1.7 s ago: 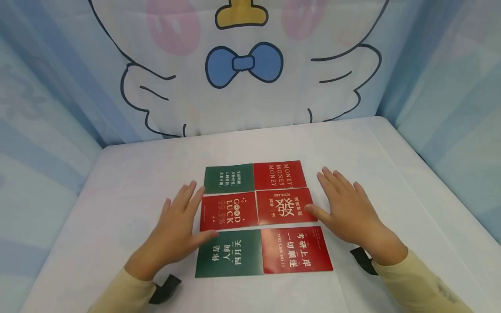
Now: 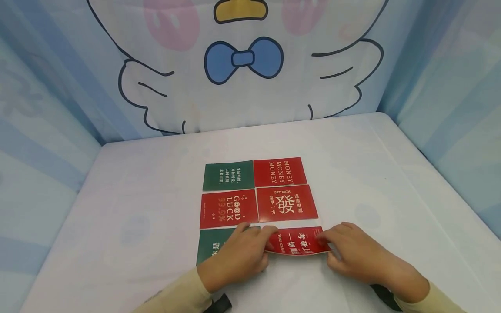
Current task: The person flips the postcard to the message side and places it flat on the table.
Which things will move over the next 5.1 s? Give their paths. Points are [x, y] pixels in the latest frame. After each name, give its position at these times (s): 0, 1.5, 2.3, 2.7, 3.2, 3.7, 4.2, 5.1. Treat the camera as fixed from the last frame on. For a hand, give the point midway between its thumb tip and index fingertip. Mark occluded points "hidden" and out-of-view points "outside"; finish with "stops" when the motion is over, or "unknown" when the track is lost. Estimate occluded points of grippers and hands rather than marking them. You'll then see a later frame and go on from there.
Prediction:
left hand: [274, 244] [274, 233] [260, 235] [222, 255] [212, 260] [210, 252] [202, 232] [211, 238]
right hand: [321, 250] [320, 232] [308, 233] [269, 247] [259, 255] [258, 256] [253, 234] [254, 237]

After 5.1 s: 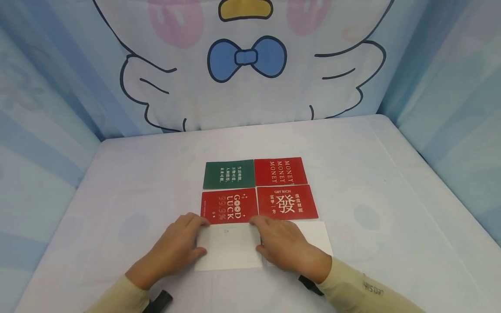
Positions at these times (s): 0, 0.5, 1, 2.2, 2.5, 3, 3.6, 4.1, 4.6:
left hand: [210, 237] [212, 239] [213, 231] [217, 214] [216, 214] [212, 200] [206, 191] [208, 198] [208, 200]
right hand: [255, 237] [255, 239] [258, 233] [251, 211] [251, 211] [252, 202] [251, 193] [251, 203] [251, 203]

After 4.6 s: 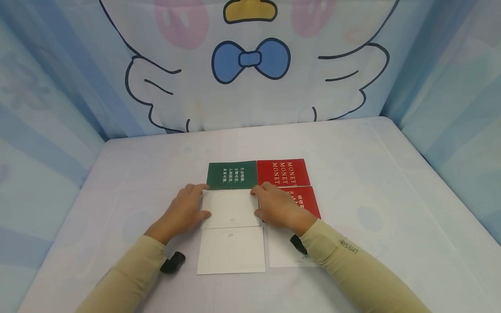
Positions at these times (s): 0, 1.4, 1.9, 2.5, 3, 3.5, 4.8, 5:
red GET RICH postcard: [290, 204] [290, 204] [290, 205] [291, 203] [294, 194] [294, 196] [292, 207] [292, 208]
left hand: [211, 200] [268, 209] [271, 212] [271, 210] [271, 192] [271, 189] [269, 204] [271, 205]
right hand: [253, 204] [310, 205] [310, 207] [312, 205] [318, 189] [321, 188] [313, 202] [313, 202]

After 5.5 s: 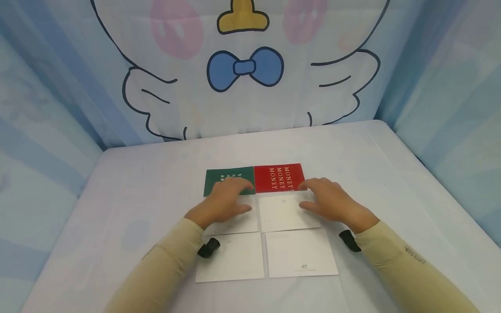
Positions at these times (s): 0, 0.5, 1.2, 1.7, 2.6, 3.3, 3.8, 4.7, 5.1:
left hand: [254, 198] [219, 186] [216, 182] [209, 166] [212, 177] [215, 178] [253, 177] [264, 181] [261, 171]
right hand: [300, 196] [259, 182] [247, 184] [248, 164] [246, 175] [248, 176] [290, 178] [296, 179] [299, 170]

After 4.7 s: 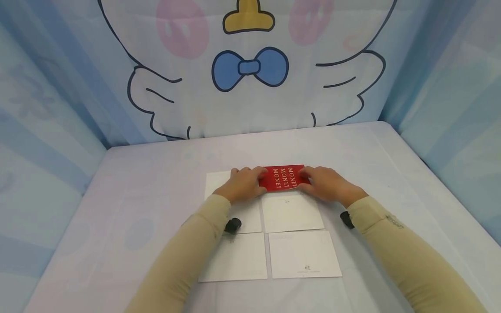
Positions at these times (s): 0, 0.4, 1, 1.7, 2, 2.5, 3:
red MONEY postcard: [283, 178] [284, 173] [286, 168] [285, 171] [283, 174] [283, 179] [283, 180]
left hand: [268, 181] [265, 171] [262, 159] [263, 169] [263, 173] [265, 178] [265, 181]
right hand: [299, 180] [303, 171] [312, 159] [306, 167] [305, 171] [304, 174] [303, 177]

